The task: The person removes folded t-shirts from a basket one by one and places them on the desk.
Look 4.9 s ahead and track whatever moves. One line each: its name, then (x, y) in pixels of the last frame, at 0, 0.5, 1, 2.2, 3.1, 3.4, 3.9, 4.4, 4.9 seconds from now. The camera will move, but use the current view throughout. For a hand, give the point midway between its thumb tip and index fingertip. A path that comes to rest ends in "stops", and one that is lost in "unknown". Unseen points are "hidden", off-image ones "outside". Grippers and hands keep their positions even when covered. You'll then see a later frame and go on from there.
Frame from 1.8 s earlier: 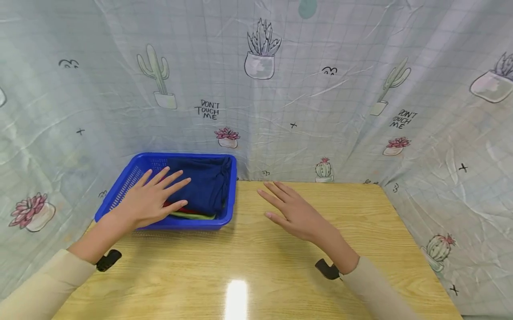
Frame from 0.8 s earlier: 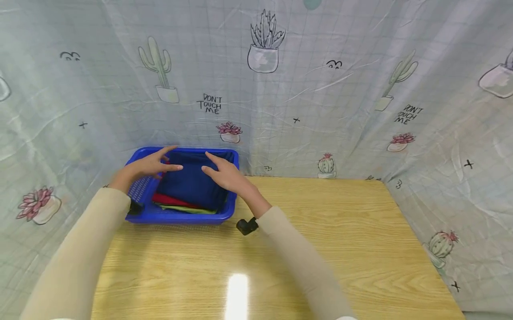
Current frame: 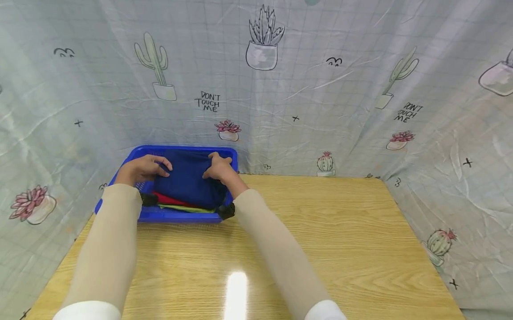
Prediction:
folded navy blue t-shirt: (190, 178) (188, 182) (184, 180) (187, 175) (185, 164) (198, 163) (235, 167) (268, 179) (303, 190)
left hand: (169, 174) (181, 176) (172, 175) (173, 163) (168, 159) (180, 164) (214, 171) (248, 182) (284, 192)
right hand: (204, 165) (203, 165) (201, 166) (203, 165) (202, 154) (215, 154) (248, 157) (283, 167) (317, 180)

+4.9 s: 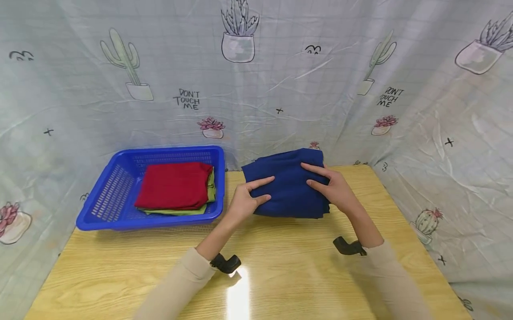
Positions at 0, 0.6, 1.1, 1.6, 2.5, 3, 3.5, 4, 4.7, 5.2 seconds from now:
folded navy blue t-shirt: (288, 184) (325, 189) (341, 184) (339, 184) (341, 185) stops
left hand: (271, 187) (312, 191) (328, 187) (323, 187) (309, 200) (266, 205) (209, 198) (165, 188) (144, 175) (139, 166)
right hand: (303, 173) (338, 178) (353, 175) (351, 177) (340, 177) (301, 180) (266, 184) (235, 183) (203, 172) (192, 167)

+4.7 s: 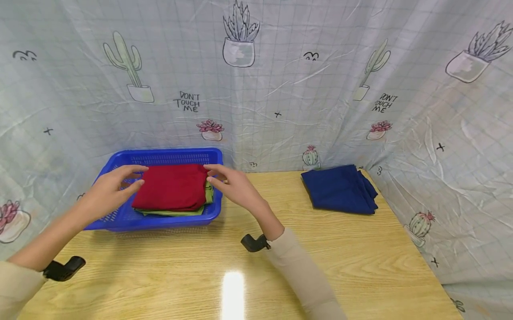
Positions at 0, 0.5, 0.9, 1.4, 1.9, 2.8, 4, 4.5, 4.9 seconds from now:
left hand: (144, 176) (138, 168) (140, 161) (145, 155) (146, 159) (156, 180) (159, 180) unknown
right hand: (203, 173) (192, 168) (187, 163) (182, 156) (182, 156) (185, 172) (187, 172) (185, 166) (183, 171)

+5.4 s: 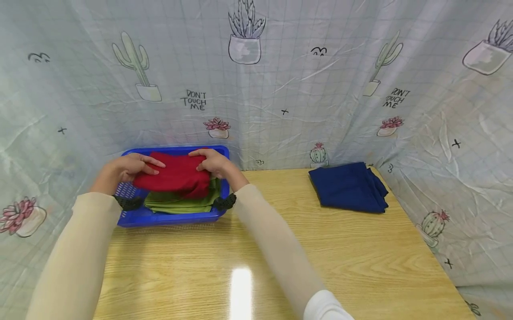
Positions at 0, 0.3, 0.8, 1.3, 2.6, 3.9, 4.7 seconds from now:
folded red t-shirt: (174, 174) (174, 168) (172, 156) (182, 149) (237, 142) (282, 150) (291, 154)
left hand: (162, 171) (159, 161) (153, 147) (164, 142) (214, 139) (261, 151) (270, 155)
right hand: (190, 163) (192, 158) (192, 145) (201, 142) (257, 136) (301, 144) (309, 146)

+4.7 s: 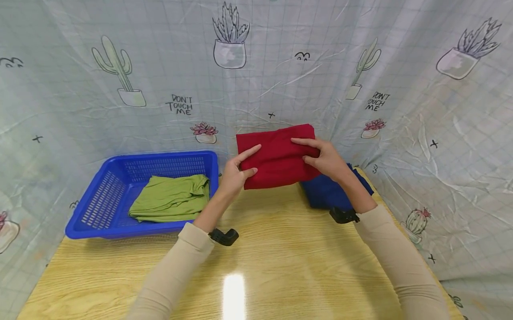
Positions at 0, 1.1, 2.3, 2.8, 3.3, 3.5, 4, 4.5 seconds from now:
folded red t-shirt: (278, 156) (284, 176) (277, 188) stops
left hand: (258, 157) (266, 176) (257, 184) (256, 178) (216, 193) (193, 191) (161, 187) (153, 180)
right hand: (296, 149) (298, 166) (288, 180) (288, 171) (261, 181) (246, 186) (211, 187) (183, 175)

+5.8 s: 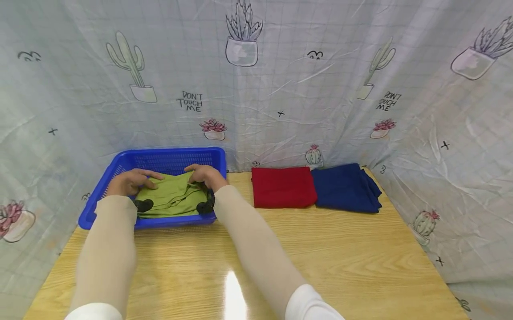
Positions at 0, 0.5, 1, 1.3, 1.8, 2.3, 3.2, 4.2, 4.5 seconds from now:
folded lime green t-shirt: (173, 195) (173, 194) (171, 189) (169, 183) (178, 175) (196, 173) (226, 193) (261, 218) (270, 223)
left hand: (160, 183) (160, 182) (160, 176) (154, 167) (158, 157) (172, 158) (195, 180) (240, 211) (250, 216)
right hand: (184, 175) (188, 176) (186, 173) (184, 164) (192, 155) (212, 154) (243, 173) (276, 199) (282, 204)

